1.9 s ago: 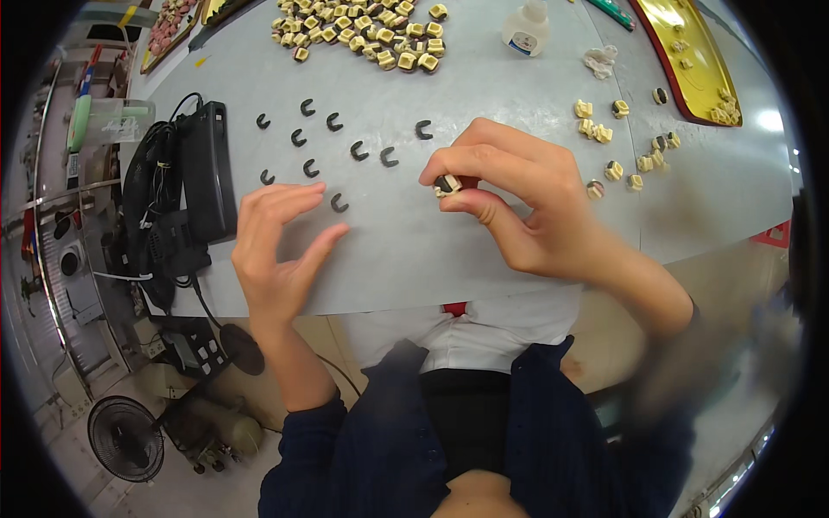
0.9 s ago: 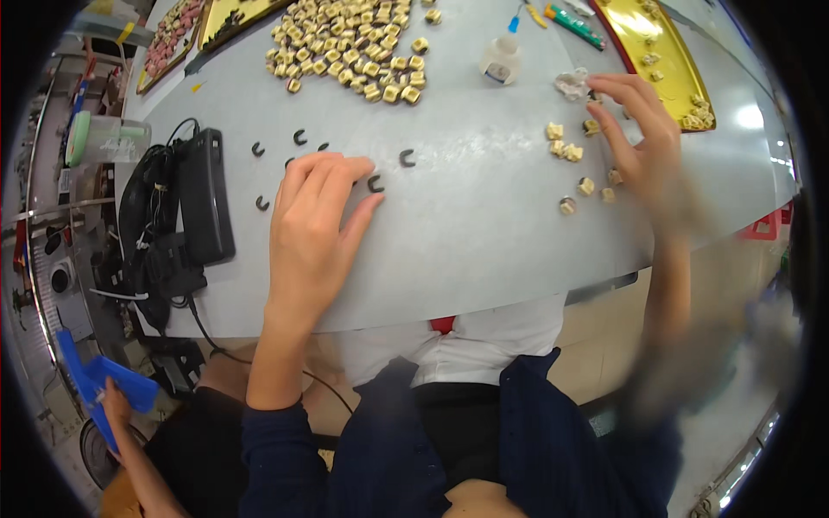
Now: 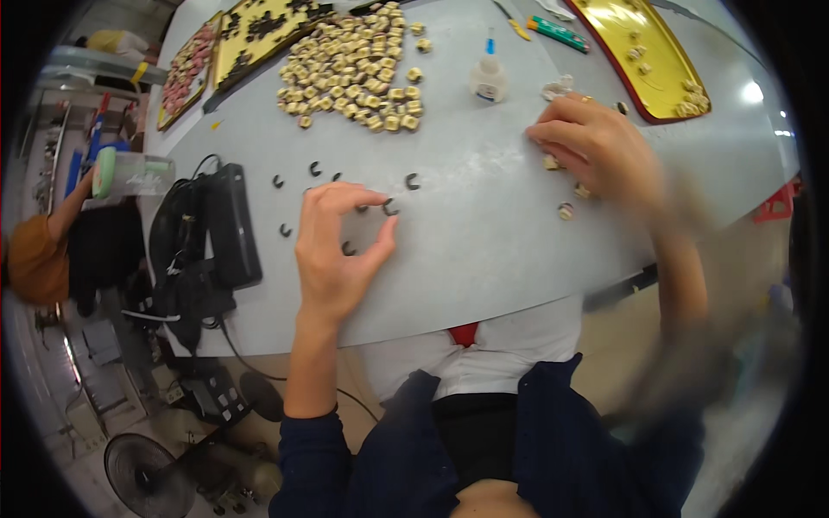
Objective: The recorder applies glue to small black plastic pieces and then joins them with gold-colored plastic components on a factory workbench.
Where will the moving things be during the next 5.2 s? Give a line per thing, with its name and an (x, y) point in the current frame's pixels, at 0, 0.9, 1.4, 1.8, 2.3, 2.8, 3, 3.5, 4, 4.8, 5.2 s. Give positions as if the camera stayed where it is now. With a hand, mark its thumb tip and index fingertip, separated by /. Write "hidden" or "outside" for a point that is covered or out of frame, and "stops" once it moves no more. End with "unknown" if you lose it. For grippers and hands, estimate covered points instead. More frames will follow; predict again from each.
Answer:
gold plastic component: (511, 170) (427, 232) (489, 291) hidden hidden hidden (632, 180) stops
black U-shaped plastic piece: (389, 207) (405, 240) (472, 282) hidden hidden hidden hidden hidden hidden hidden hidden
crumpled white tissue: (557, 88) (557, 88) (557, 88) (557, 88) (557, 88) (557, 88) (557, 88) (453, 187) (340, 300) (372, 307) (387, 310)
left hand: (384, 220)/(369, 199) (417, 247)/(384, 240) (430, 303)/(413, 295) (321, 289)/(311, 285) (314, 298)/(302, 279) (315, 298)/(300, 285) (290, 304)/(284, 305) (279, 298)/(269, 291) (282, 311)/(272, 302) (282, 297)/(276, 288) (282, 277)/(274, 271)
right hand: (560, 149)/(543, 135) (435, 242)/(430, 215) (488, 310)/(473, 277) (647, 201)/(643, 181) (638, 155)/(627, 127) (648, 145)/(642, 127) (638, 105)/(626, 81) (509, 198)/(488, 190) (375, 290)/(345, 286) (337, 283)/(343, 278) (410, 319)/(398, 319)

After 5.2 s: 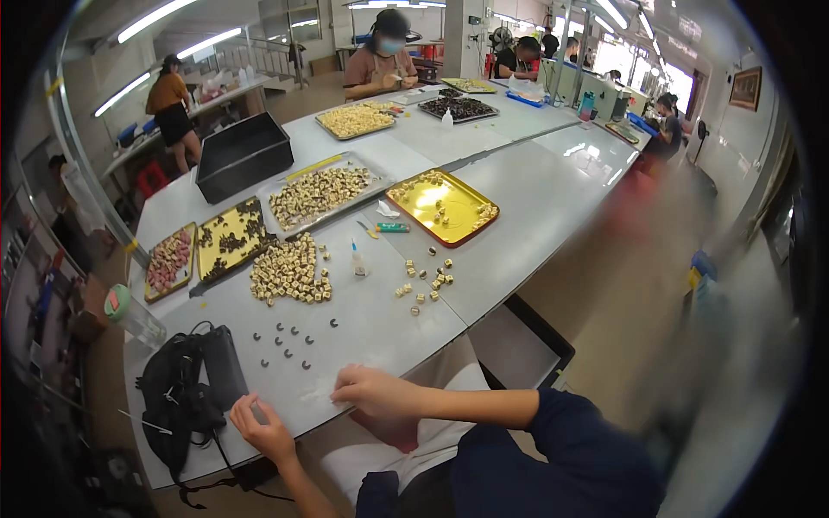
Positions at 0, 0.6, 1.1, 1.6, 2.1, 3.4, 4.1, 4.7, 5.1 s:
crumpled white tissue: (335, 398) (422, 252) hidden hidden hidden hidden hidden hidden hidden
glue bottle with blue nozzle: (360, 265) (360, 265) (360, 265) (358, 256) (313, 301) (308, 330) (308, 328) (319, 307) (316, 309)
left hand: (259, 405)/(253, 399) (260, 402)/(254, 396) (273, 407)/(266, 400) (303, 388)/(291, 374) (316, 378)/(301, 362) stops
right hand: (353, 404)/(344, 406) (433, 255)/(431, 251) (388, 250)/(388, 228) (365, 251)/(360, 241) (318, 288)/(319, 289) (313, 324)/(317, 318) (314, 322)/(317, 315) (326, 295)/(333, 292) (321, 294)/(329, 294)

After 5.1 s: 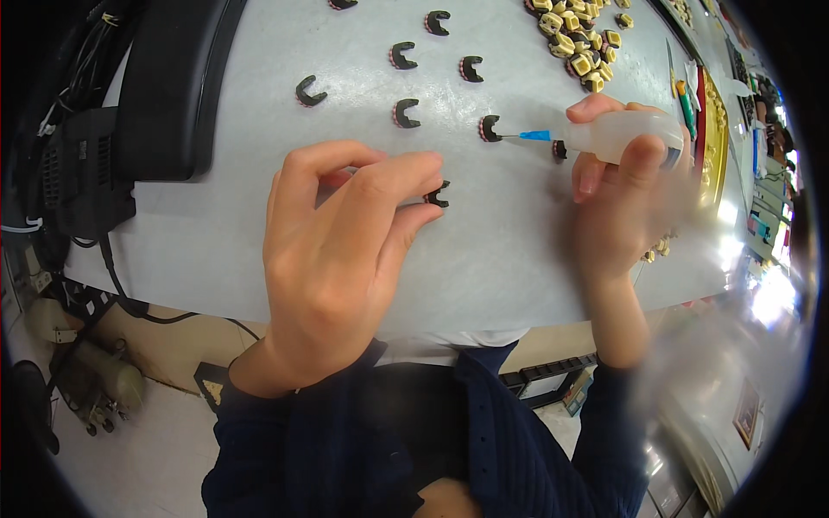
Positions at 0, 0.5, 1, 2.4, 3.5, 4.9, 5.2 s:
glue bottle with blue nozzle: (624, 139) (624, 135) (675, 147) (651, 102) (571, 96) (479, 45) (460, 46)
left hand: (408, 201)/(424, 160) (410, 201)/(426, 160) (407, 203)/(421, 163) (408, 195)/(399, 161) (341, 197)/(312, 197) (288, 241)/(250, 253) (293, 240)/(250, 250)
right hand: (659, 130)/(629, 111) (653, 124)/(631, 106) (712, 142)/(674, 114) (701, 105)/(641, 71) (567, 72)/(586, 75) (479, 23)/(502, 18) (447, 29)/(480, 17)

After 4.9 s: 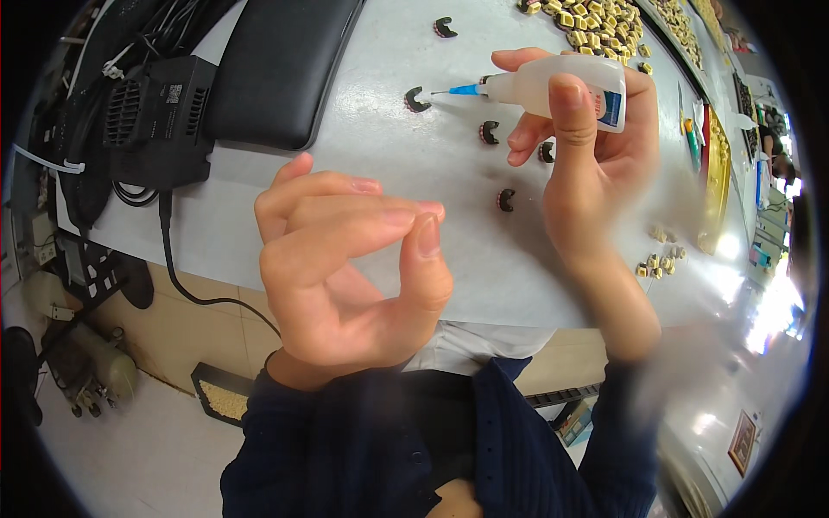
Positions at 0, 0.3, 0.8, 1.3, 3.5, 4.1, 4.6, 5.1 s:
glue bottle with blue nozzle: (561, 91) (547, 89) (554, 84) (614, 89) (640, 86) (633, 89) (638, 86) (623, 54)
left hand: (403, 215)/(389, 213) (406, 215)/(388, 211) (405, 213)/(386, 207) (404, 215)/(386, 204) (419, 207)/(390, 207) (401, 212)/(382, 199) stops
right hand: (568, 78)/(571, 71) (547, 77)/(557, 68) (558, 68)/(562, 66) (635, 66)/(613, 68) (659, 61)/(640, 70) (647, 58)/(627, 67) (650, 56)/(630, 68) (674, 91)/(672, 53)

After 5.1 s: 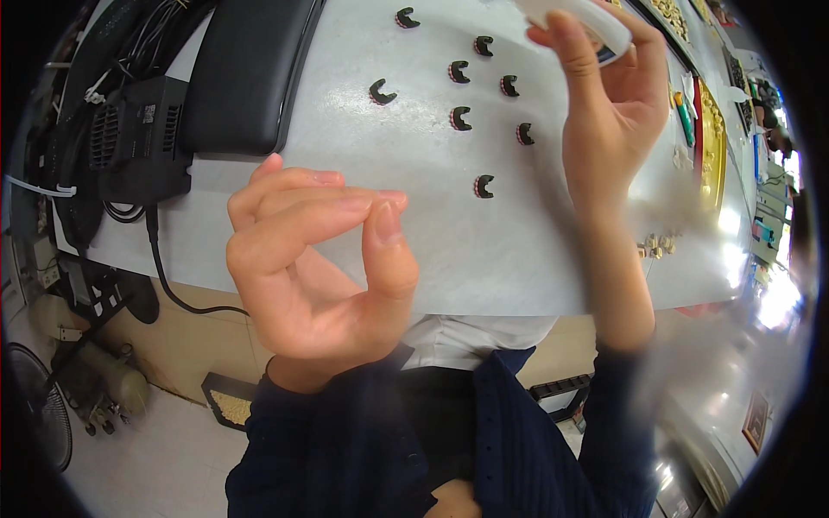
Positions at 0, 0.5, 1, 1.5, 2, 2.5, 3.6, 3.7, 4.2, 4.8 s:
glue bottle with blue nozzle: (580, 21) (542, 38) (533, 43) (528, 34) (528, 35) (687, 55) (655, 103) stops
left hand: (365, 208)/(340, 198) (382, 203)/(350, 202) (390, 201)/(352, 203) (375, 204)/(349, 198) (379, 203)/(346, 203) (357, 184)/(349, 179) (391, 168)/(383, 163) (397, 165)/(388, 159) (401, 162)/(390, 159) (419, 179)/(411, 177)
right hand: (641, 52)/(635, 13) (530, 40)/(547, 23) (518, 44)/(534, 26) (514, 39)/(532, 18) (512, 37)/(532, 19) (684, 60)/(692, 62) (674, 118)/(691, 120) (702, 150)/(712, 154) (689, 156)/(701, 169) (687, 105)/(700, 101)

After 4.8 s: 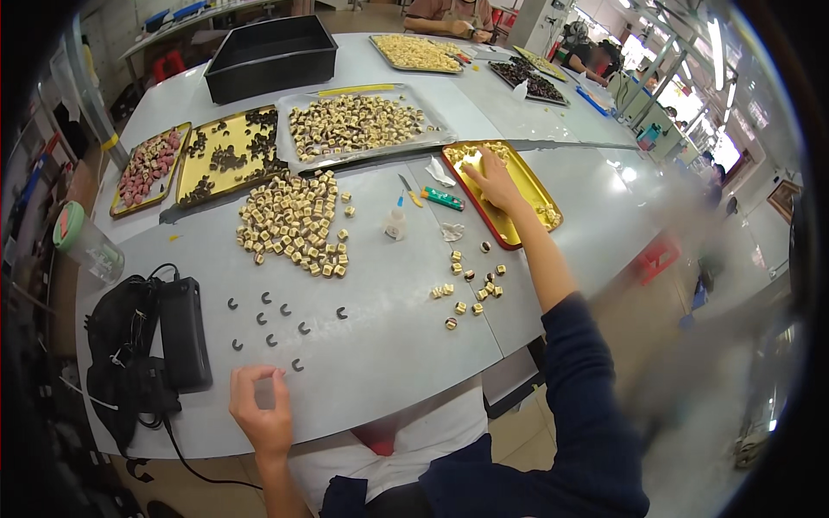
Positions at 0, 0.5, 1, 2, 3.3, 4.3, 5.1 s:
bunch of gold plastic pieces: (548, 216) hidden hidden (535, 219) (525, 209) (501, 177) (490, 151)
right hand: (468, 169)/(481, 149) (489, 180)/(488, 167) unknown

